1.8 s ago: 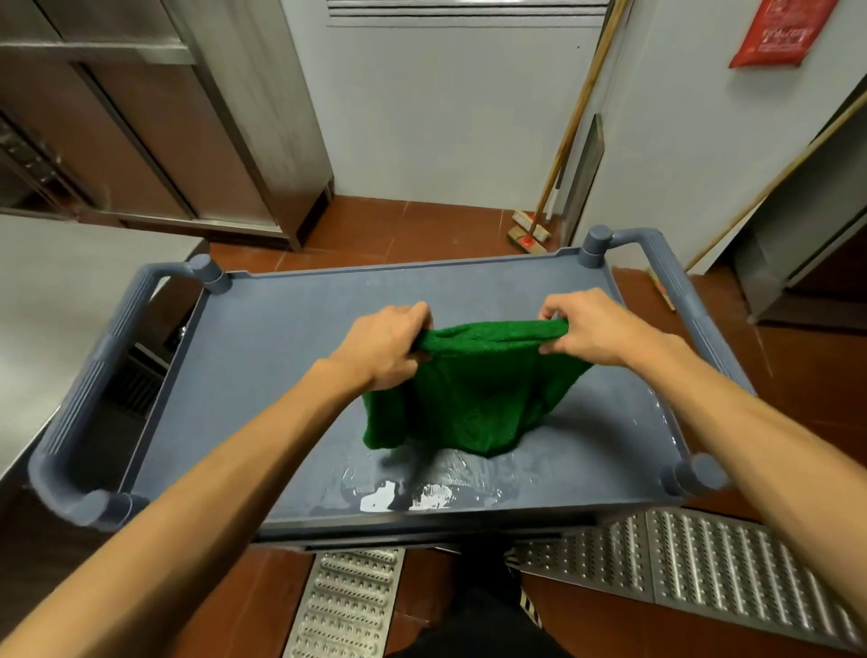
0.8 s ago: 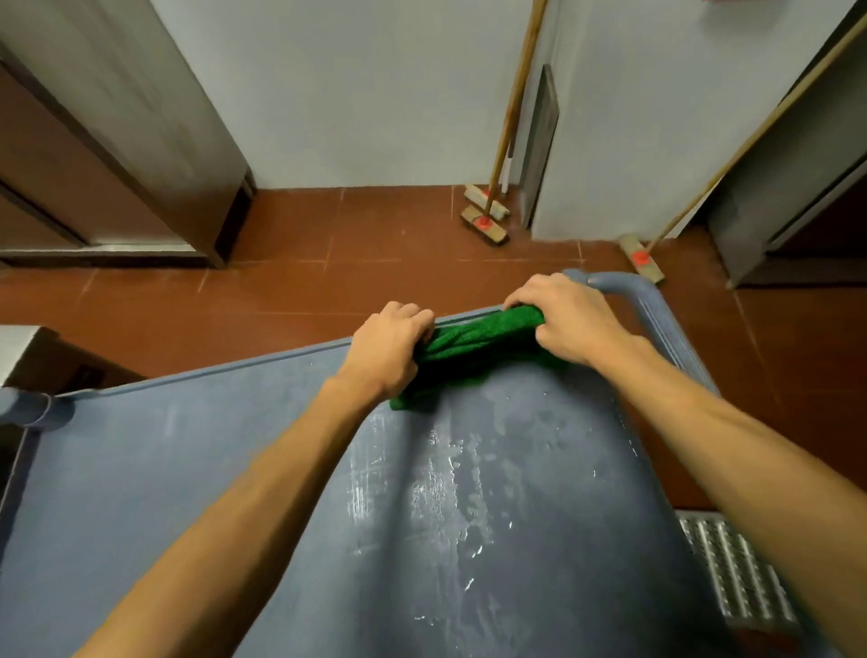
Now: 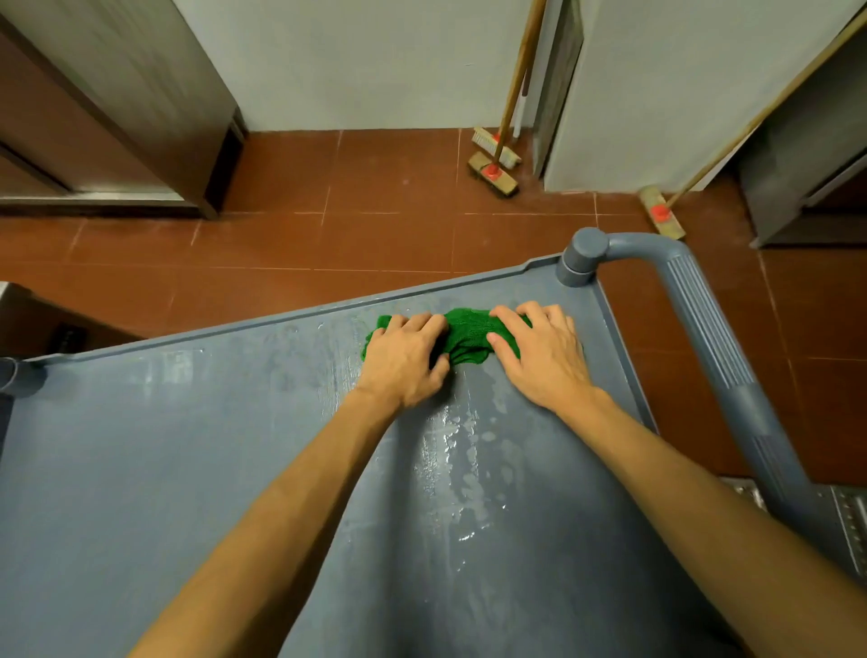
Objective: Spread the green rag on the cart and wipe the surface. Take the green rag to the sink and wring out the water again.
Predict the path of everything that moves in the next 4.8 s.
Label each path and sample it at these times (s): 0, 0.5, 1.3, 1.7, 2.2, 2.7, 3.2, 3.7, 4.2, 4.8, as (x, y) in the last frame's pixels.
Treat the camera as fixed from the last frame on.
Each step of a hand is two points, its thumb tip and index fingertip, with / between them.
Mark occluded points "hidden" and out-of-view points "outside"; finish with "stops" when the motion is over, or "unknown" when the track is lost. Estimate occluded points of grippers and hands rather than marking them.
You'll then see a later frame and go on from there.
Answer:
green rag: (465, 335) (478, 393) (493, 509) (497, 569) outside outside outside outside hidden hidden
left hand: (445, 357)/(439, 335) (446, 421)/(442, 395) (462, 540)/(458, 511) (465, 601)/(462, 566) outside/(452, 642) outside outside outside unknown
right hand: (494, 334)/(498, 316) (508, 393)/(498, 371) (538, 518)/(515, 496) (539, 576)/(513, 550) outside/(511, 633) outside outside unknown

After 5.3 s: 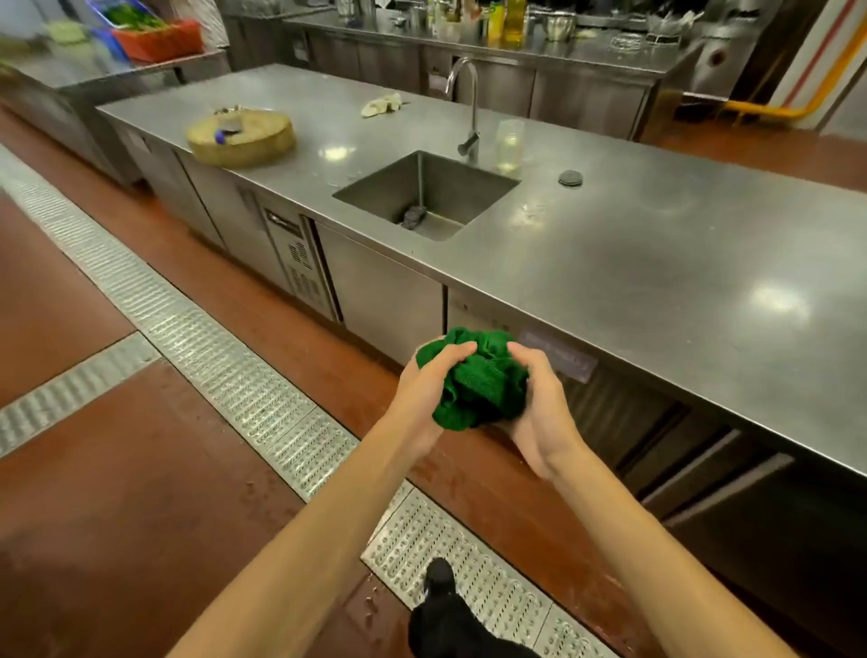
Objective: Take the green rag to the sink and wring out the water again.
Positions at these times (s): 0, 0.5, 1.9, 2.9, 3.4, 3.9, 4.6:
green rag: (477, 380) (416, 243) (394, 97) (427, 120) (433, 108) (430, 116) (425, 128)
left hand: (479, 351)/(466, 348) (403, 205)/(426, 232) (395, 92)/(397, 93) (429, 96)/(434, 118) (442, 100)/(441, 102) (438, 101)/(438, 108) (435, 117)/(433, 120)
right hand: (502, 346)/(482, 344) (407, 223)/(412, 221) (391, 117)/(401, 115) (424, 144)/(442, 106) (423, 122)/(430, 123) (421, 133)/(426, 130) (426, 137)/(435, 134)

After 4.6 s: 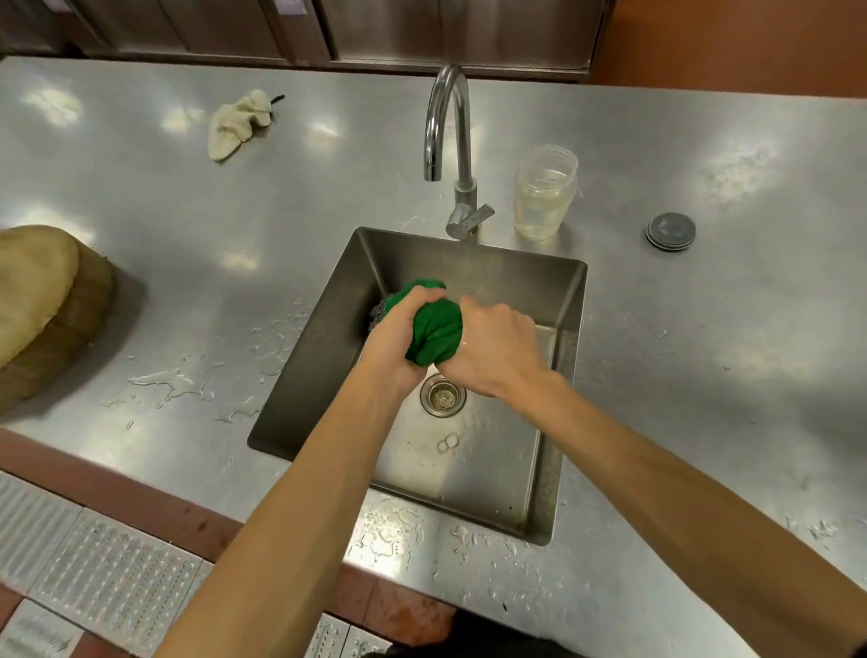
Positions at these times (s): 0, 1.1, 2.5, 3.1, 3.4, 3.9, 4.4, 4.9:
green rag: (431, 326) (447, 335) (447, 347) (445, 310) (462, 310) (460, 320) (441, 334) (415, 318)
left hand: (450, 295)/(449, 304) (436, 317)/(452, 318) (425, 333)/(423, 331) (429, 286)/(437, 285) (448, 270)/(457, 275) (460, 288)/(474, 286) (427, 304)/(434, 287) (375, 301)/(402, 303)
right hand: (441, 344)/(456, 323) (465, 379)/(472, 301) (456, 378)/(478, 292) (433, 327)/(440, 326) (434, 348)/(436, 336) (435, 373)/(431, 360) (422, 360)/(439, 326) (436, 344)/(447, 289)

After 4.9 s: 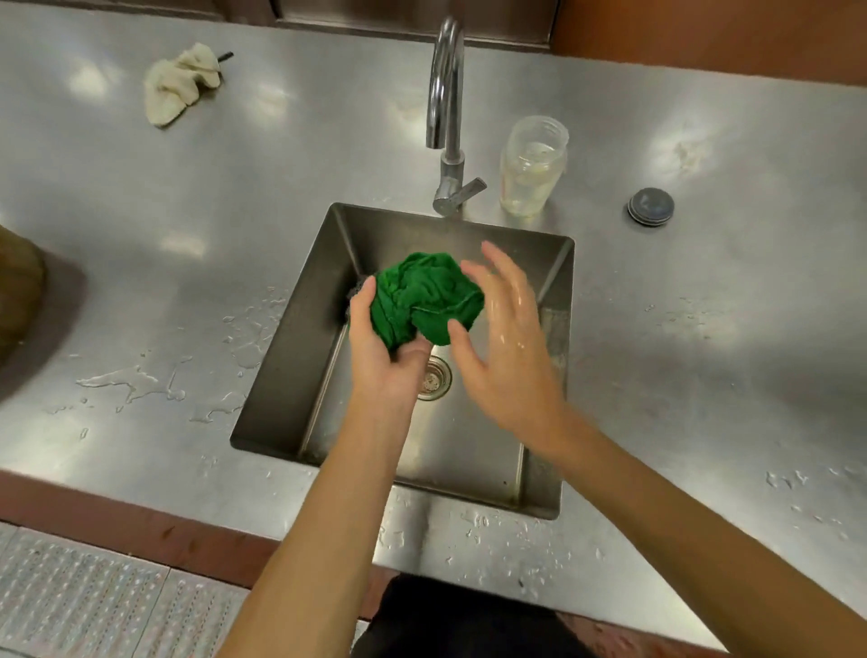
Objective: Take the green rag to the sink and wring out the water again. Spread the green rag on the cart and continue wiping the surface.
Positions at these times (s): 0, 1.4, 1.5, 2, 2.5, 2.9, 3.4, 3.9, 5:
green rag: (424, 298) (459, 287) (467, 288) (579, 326) outside hidden hidden hidden hidden
left hand: (384, 281)/(406, 282) (480, 283)/(461, 267) (482, 272)/(460, 260) (579, 265)/(558, 260) outside unknown
right hand: (458, 325)/(469, 266) (464, 359)/(470, 340) (457, 347)/(473, 302) (588, 367)/(652, 370) outside unknown

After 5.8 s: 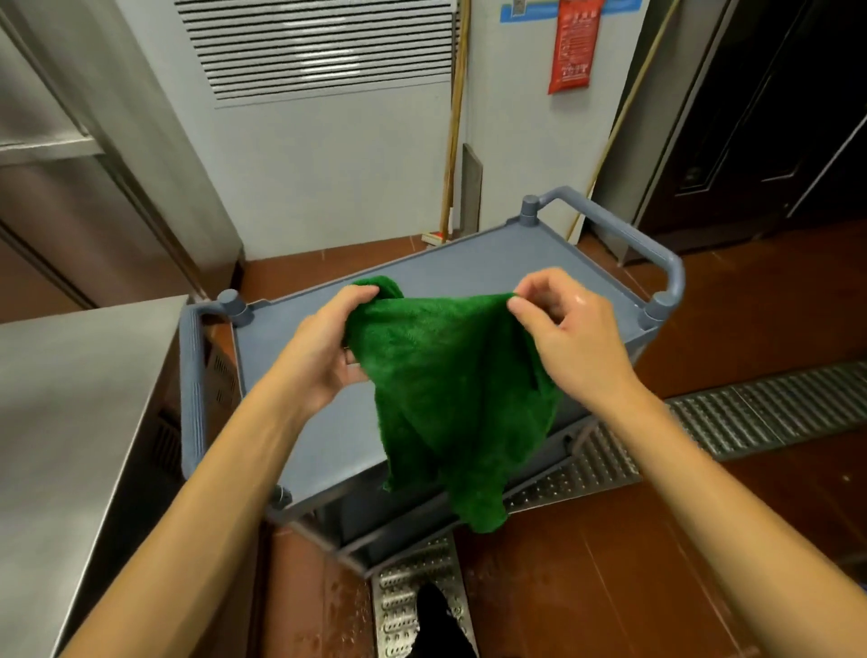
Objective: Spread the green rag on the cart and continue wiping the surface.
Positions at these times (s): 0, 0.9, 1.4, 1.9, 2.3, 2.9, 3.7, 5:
green rag: (458, 391) (356, 198) (329, 206) (363, 316) (364, 321) (372, 346) (397, 373) (450, 377)
left hand: (379, 290)/(391, 300) (270, 148)/(259, 155) (266, 194)/(263, 197) (331, 327)/(323, 326) (368, 337)/(354, 328) (378, 360)/(369, 360) (401, 394)/(390, 391) (468, 392)/(454, 397)
right hand: (513, 300)/(514, 304) (399, 104)/(394, 110) (371, 150)/(366, 157) (373, 301)/(377, 297) (380, 320)/(377, 310) (394, 347)/(393, 343) (437, 390)/(412, 369) (508, 380)/(472, 385)

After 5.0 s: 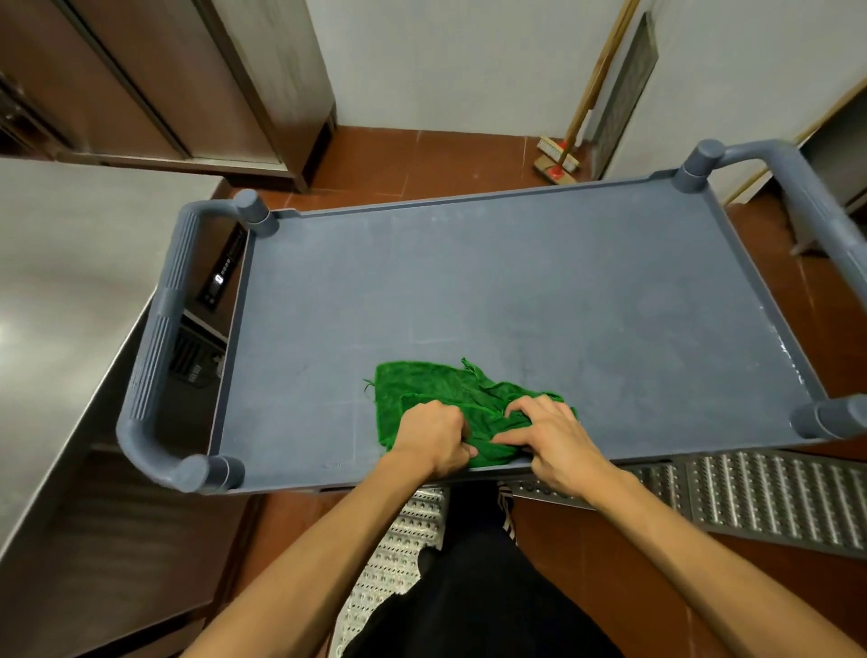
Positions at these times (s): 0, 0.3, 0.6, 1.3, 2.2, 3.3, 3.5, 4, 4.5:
green rag: (463, 411) (497, 410) (531, 406) (600, 400) (672, 396) (703, 376) (714, 372) (695, 384) (701, 343)
left hand: (476, 444)/(460, 438) (509, 441)/(490, 437) (548, 436)/(527, 435) (628, 430)/(607, 424) (663, 443)/(693, 406) (685, 439)/(673, 418) (688, 439)/(672, 404) (649, 334)/(647, 296) (638, 334)/(642, 299)
right hand: (539, 446)/(487, 431) (572, 452)/(521, 433) (613, 449)/(559, 428) (688, 455)/(643, 431) (771, 456)/(730, 423) (762, 401)/(796, 367) (719, 378)/(794, 383) (708, 376)/(800, 380) (710, 329)/(771, 311)

